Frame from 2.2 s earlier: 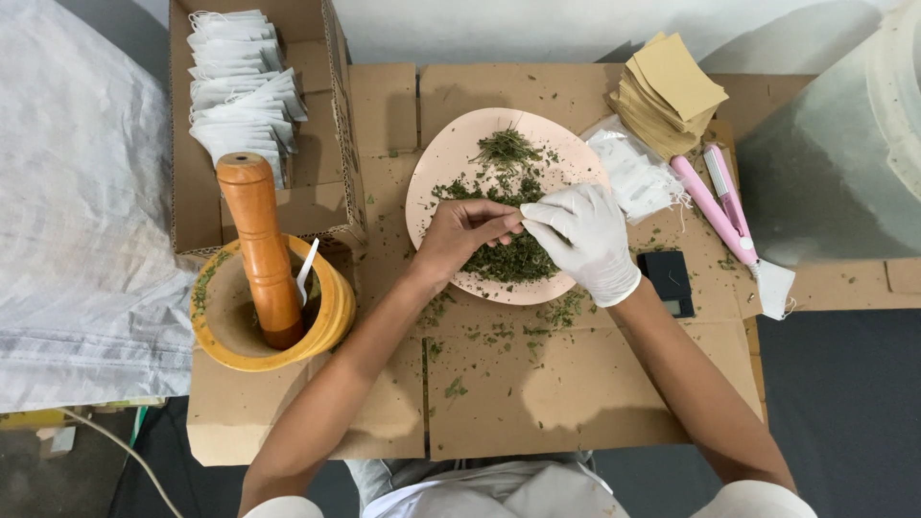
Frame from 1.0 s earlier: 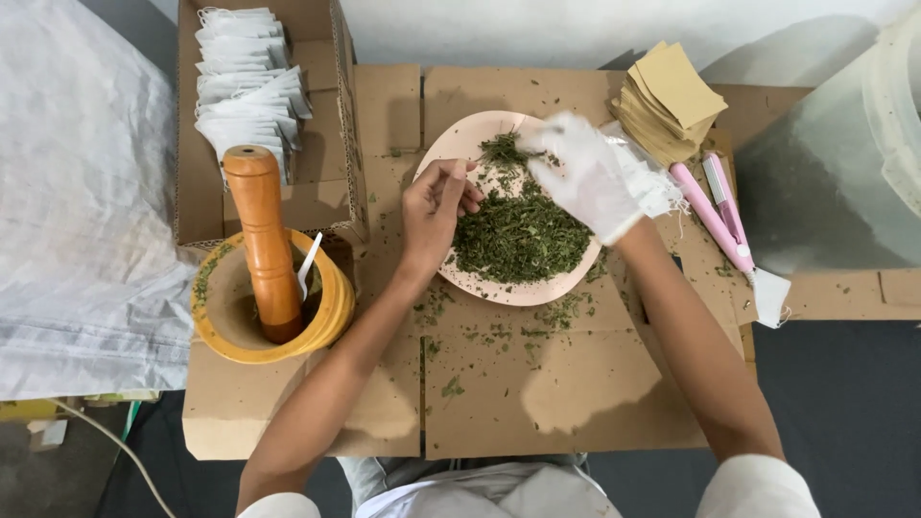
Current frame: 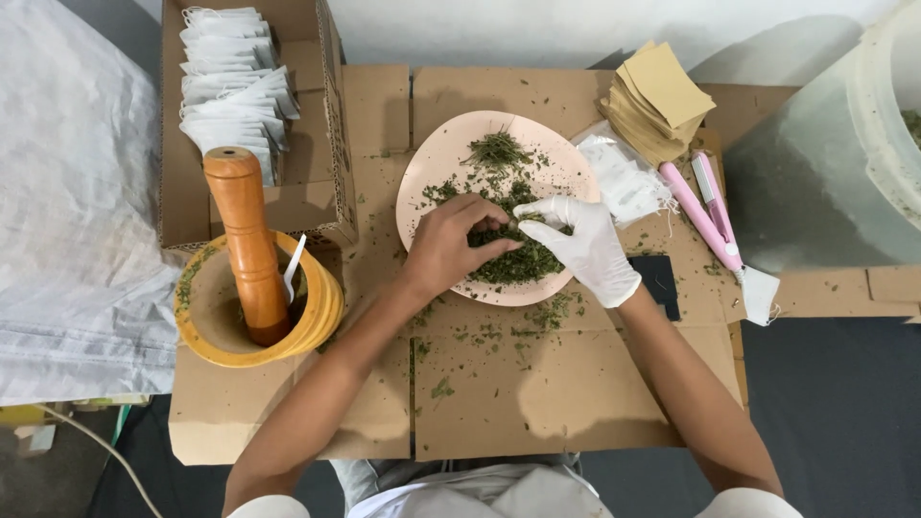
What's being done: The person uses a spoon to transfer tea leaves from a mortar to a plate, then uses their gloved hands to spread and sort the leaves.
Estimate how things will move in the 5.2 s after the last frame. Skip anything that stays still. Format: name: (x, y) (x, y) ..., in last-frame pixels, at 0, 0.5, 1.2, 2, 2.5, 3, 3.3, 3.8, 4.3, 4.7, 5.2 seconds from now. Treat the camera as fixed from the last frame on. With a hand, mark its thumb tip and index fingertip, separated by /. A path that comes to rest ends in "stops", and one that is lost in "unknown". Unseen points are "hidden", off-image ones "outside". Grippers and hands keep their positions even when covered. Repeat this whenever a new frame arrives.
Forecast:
left hand: (511, 241)/(504, 220) (512, 235)/(514, 229) (503, 222)/(510, 219) (496, 212)/(499, 207) (500, 218)/(501, 213) (499, 218)/(502, 214) (503, 221)/(504, 217) (508, 228)/(511, 222) (508, 229)/(509, 227) (498, 220)/(500, 219) (489, 205)/(491, 205)
right hand: (525, 228)/(520, 212) (523, 227)/(521, 214) (520, 232)/(521, 194) (527, 239)/(526, 223) (519, 238)/(524, 225) (528, 230)/(524, 221) (527, 229)/(521, 220) (522, 229)/(519, 220) (522, 231)/(520, 219) (543, 218)/(527, 198) (525, 226)/(517, 220)

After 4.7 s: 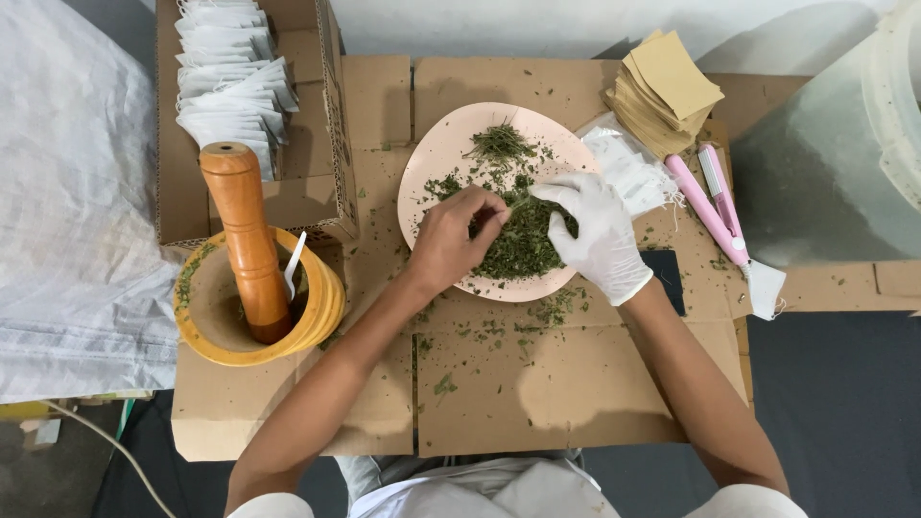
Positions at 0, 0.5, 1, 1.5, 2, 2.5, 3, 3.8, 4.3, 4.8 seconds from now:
left hand: (501, 215)/(503, 214) (493, 200)/(494, 200) (488, 196)/(489, 198) (496, 205)/(497, 205) (504, 212)/(505, 214) (512, 227)/(513, 223) (510, 225)/(515, 221) (511, 219)/(518, 218) (510, 215)/(518, 215) (475, 189)/(478, 178)
right hand: (547, 214)/(531, 193) (529, 222)/(521, 215) (536, 214)/(531, 201) (533, 216)/(540, 205) (535, 220)/(532, 208) (530, 223)/(525, 217) (528, 222)/(524, 211) (534, 217)/(532, 217) (525, 215)/(522, 212) (503, 143)/(517, 131)

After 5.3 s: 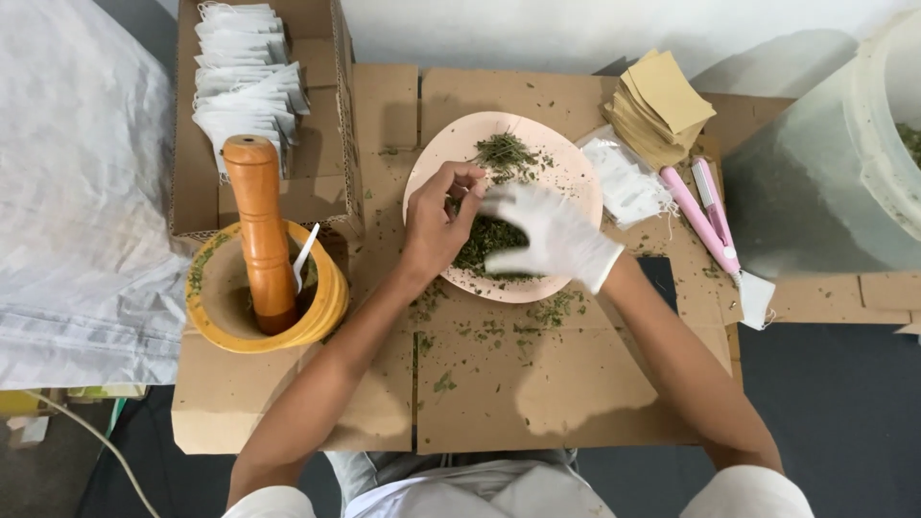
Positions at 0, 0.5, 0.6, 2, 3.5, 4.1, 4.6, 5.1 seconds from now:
pile of dried green tea leaves: (498, 240) (510, 236) (511, 235) (524, 234) (516, 237) (512, 241) (508, 240) (501, 229)
left hand: (479, 189)/(483, 179) (483, 190)/(491, 184) (484, 192)/(490, 186) (496, 219)/(504, 211) (495, 208)/(501, 205) (498, 234)/(499, 226) (496, 222)/(494, 219) (490, 206)/(483, 208)
right hand: (479, 260)/(472, 214) (519, 211)/(503, 193) (527, 209)/(505, 192) (547, 221)/(533, 198) (512, 241)/(504, 199) (518, 228)/(512, 223) (515, 225)/(509, 212) (485, 254)/(487, 239)

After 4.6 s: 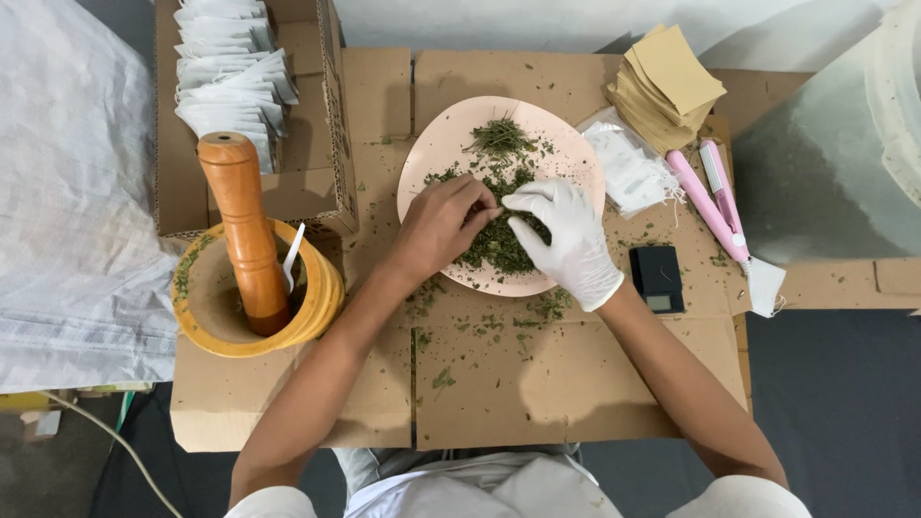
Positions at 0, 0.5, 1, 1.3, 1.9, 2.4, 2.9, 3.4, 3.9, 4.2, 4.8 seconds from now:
left hand: (491, 213)/(489, 211) (484, 197)/(477, 200) (498, 206)/(498, 210) (502, 207)/(509, 214) (505, 209)/(512, 222) (474, 175)/(487, 188) (459, 165)/(474, 181) (460, 165)/(475, 181) (470, 177)/(483, 191) (514, 228)/(503, 194) (487, 216)/(503, 195)
right hand: (510, 217)/(504, 204) (481, 248)/(482, 232) (519, 210)/(511, 204) (522, 207)/(518, 201) (522, 213)/(516, 202) (532, 151)/(538, 155) (509, 136)/(514, 132) (484, 226)/(478, 212) (520, 264)/(511, 201) (531, 232)/(510, 202) (530, 239)/(520, 206)

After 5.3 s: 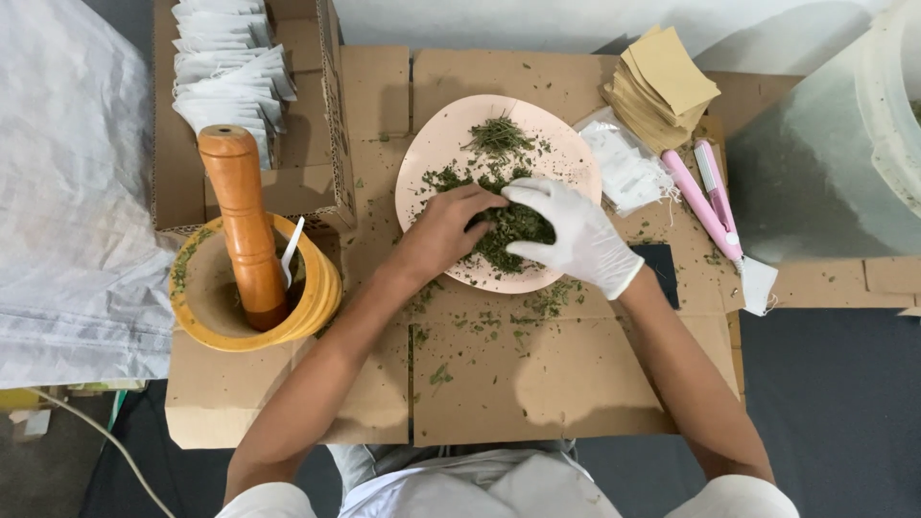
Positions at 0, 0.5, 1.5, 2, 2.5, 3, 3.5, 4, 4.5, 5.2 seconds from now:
left hand: (489, 224)/(505, 202) (495, 208)/(502, 199) (481, 200)/(492, 196) (503, 261)/(511, 202) (490, 216)/(503, 200) (498, 237)/(504, 208) (489, 214)/(503, 202) (495, 216)/(498, 209) (491, 226)/(492, 226) (491, 213)/(501, 206)
right hand: (508, 243)/(503, 192) (532, 202)/(507, 189) (528, 201)/(497, 185) (520, 241)/(514, 202) (532, 213)/(519, 174) (527, 217)/(522, 202) (496, 246)/(496, 195) (510, 222)/(512, 211) (523, 222)/(512, 199) (540, 206)/(534, 194)

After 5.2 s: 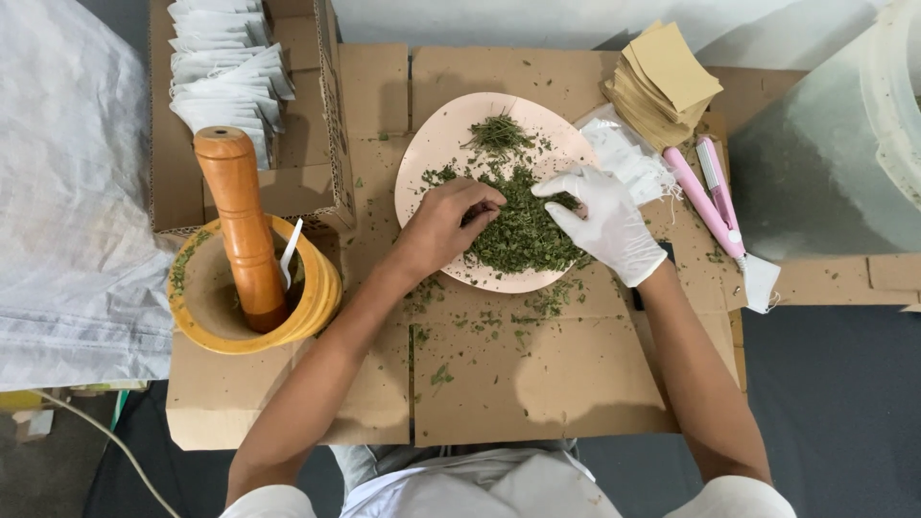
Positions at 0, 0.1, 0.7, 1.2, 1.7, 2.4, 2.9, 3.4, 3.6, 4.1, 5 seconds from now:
pile of dried green tea leaves: (518, 227) (515, 229) (507, 235) (495, 231) (506, 230) (508, 233) stops
left hand: (492, 213)/(501, 206) (493, 213)/(503, 205) (506, 208)/(510, 202) (481, 193)/(490, 186) (488, 228)/(489, 225) (496, 223)/(500, 222) (492, 215)/(495, 205) (494, 213)/(496, 207) (502, 219)/(500, 211) (503, 205)/(507, 211) (502, 205)/(505, 209)
right hand: (541, 205)/(535, 193) (528, 208)/(521, 195) (510, 213)/(505, 200) (500, 231)/(496, 209) (511, 216)/(508, 212) (510, 217)/(504, 209) (521, 204)/(522, 199) (513, 211)/(514, 206) (519, 205)/(521, 199) stops

